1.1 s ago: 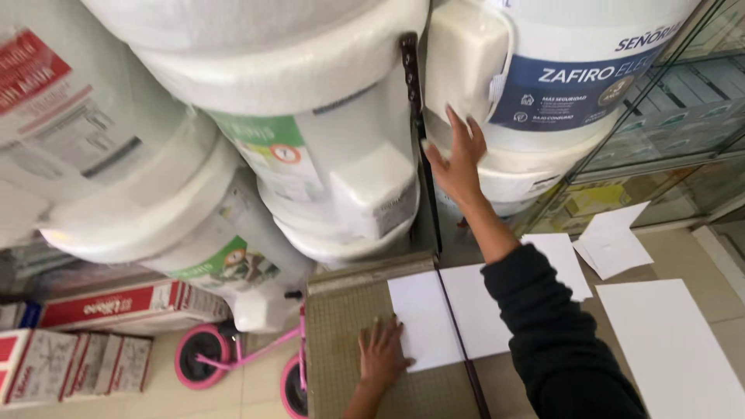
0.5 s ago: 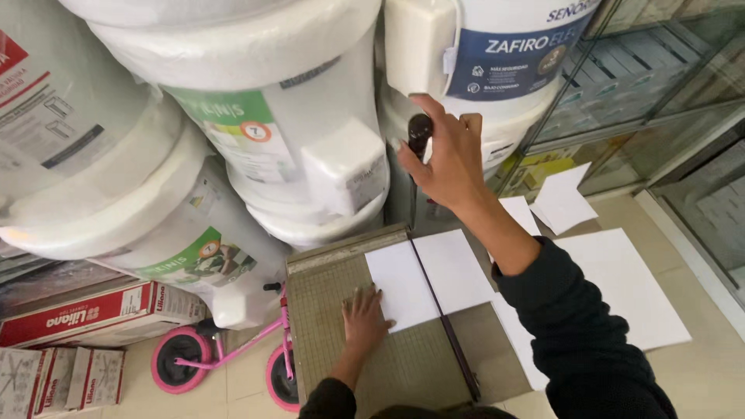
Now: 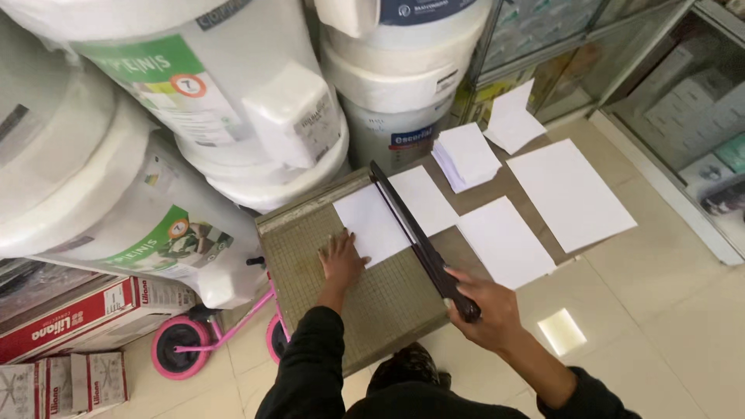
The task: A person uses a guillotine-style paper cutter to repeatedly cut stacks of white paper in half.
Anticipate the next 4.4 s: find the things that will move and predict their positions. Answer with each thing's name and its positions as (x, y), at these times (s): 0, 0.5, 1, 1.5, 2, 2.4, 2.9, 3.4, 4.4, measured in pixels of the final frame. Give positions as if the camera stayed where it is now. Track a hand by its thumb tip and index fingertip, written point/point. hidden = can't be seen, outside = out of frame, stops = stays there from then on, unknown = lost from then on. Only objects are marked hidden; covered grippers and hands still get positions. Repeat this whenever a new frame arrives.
black paper cutter blade arm: (424, 244) (431, 258) (426, 232) (335, 74) (327, 71) stops
white paper half-sheet stack: (371, 223) (371, 223) (371, 223) (387, 223) (407, 210) (421, 207) (417, 212) (462, 229) (503, 244)
white paper half-sheet stack: (424, 200) (424, 200) (424, 200) (424, 200) (427, 192) (420, 212) (415, 212) (472, 210) (505, 240)
left hand: (370, 257)/(352, 234) (373, 258)/(355, 235) (375, 259)/(356, 235) (384, 255)/(368, 230) (397, 243)/(391, 220) (406, 238)/(394, 219) (400, 243)/(394, 225) (445, 241)/(433, 217) (482, 253)/(465, 252)
right hand: (446, 298)/(455, 288) (479, 339)/(487, 337) (446, 283)/(458, 272) (322, 73)/(323, 19) (429, 195)/(439, 185) (433, 227)/(462, 208) (440, 224)/(452, 215) (499, 235)/(508, 224) (560, 278)/(559, 269)

